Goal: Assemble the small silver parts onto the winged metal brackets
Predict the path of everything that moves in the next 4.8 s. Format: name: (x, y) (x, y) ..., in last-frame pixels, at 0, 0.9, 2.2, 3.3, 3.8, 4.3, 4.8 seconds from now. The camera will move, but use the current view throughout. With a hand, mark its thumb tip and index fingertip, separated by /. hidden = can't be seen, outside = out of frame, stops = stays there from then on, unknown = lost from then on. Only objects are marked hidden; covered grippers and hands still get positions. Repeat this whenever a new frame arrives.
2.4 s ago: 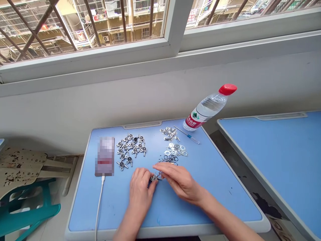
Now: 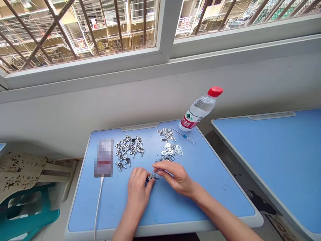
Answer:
thin metal screwdriver: (157, 171) (168, 157) hidden hidden hidden hidden hidden
left hand: (150, 178)/(151, 179) (151, 175)/(146, 168) (151, 178)/(154, 179) (148, 177)/(152, 177) (148, 178)/(152, 178) (147, 178)/(151, 180) (147, 178)/(151, 180)
right hand: (159, 171)/(152, 168) (172, 157)/(167, 154) (182, 148)/(177, 148) (161, 153)/(158, 155) (157, 170)/(155, 173) (159, 171)/(157, 180) (154, 169)/(153, 170)

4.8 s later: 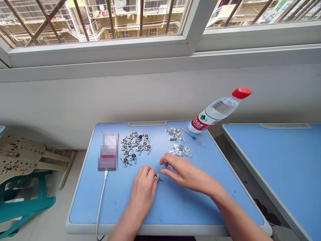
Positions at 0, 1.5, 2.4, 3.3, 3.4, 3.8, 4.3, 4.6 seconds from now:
right hand: (163, 168)/(162, 169) (166, 172)/(161, 175) (169, 171)/(158, 174) (168, 174)/(158, 179) (168, 174)/(158, 179) (168, 170)/(165, 173) (169, 173)/(164, 175) (169, 174)/(159, 173)

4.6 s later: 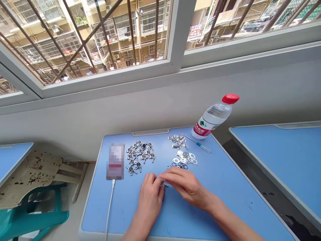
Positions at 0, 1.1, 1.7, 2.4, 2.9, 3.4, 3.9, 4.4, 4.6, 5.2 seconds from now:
right hand: (169, 180)/(159, 179) (170, 177)/(163, 179) (171, 176)/(163, 178) (170, 174)/(163, 176) (165, 176)/(166, 179) (170, 175)/(160, 173) (168, 174)/(160, 171) (164, 176)/(162, 180) (165, 176)/(159, 175) (169, 169)/(165, 173)

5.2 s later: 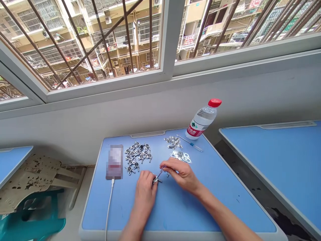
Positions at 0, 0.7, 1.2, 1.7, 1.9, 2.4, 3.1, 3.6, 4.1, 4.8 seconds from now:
winged metal bracket: (156, 180) (156, 180) (156, 179) (155, 160) (157, 144) stops
winged metal bracket: hidden hidden hidden hidden hidden hidden (153, 167) (152, 176) (157, 179) (157, 179)
thin metal screwdriver: (161, 172) (164, 174) (166, 173) (178, 157) (183, 154) (188, 155) (195, 152) (190, 151) hidden hidden
left hand: (153, 181)/(157, 182) (154, 180)/(157, 181) (154, 179)/(158, 180) (155, 161)/(158, 160) (156, 144)/(160, 144) (141, 153)/(146, 150) (151, 170)/(154, 167) (152, 181)/(154, 168) (154, 186)/(159, 173) (156, 184)/(159, 180)
right hand: (164, 166)/(160, 170) (162, 169)/(160, 175) (164, 169)/(162, 175) (187, 153)/(182, 154) (195, 149)/(189, 149) (205, 150)/(198, 149) (208, 145)/(201, 145) (198, 143)/(193, 144) unknown

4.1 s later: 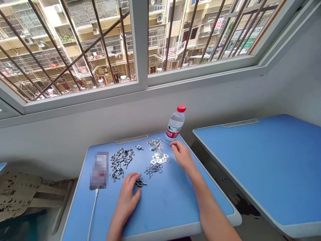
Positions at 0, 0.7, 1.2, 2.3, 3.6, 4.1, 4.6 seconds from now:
left hand: (137, 190)/(142, 176) (138, 187)/(142, 183) stops

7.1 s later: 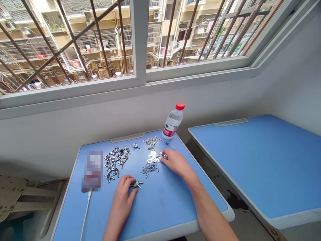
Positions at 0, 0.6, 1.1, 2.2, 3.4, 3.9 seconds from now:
right hand: (163, 159)/(162, 156) (161, 156)/(160, 157) (148, 177)/(147, 181) (140, 180)/(139, 184) (145, 184)/(144, 187) (145, 184)/(147, 190)

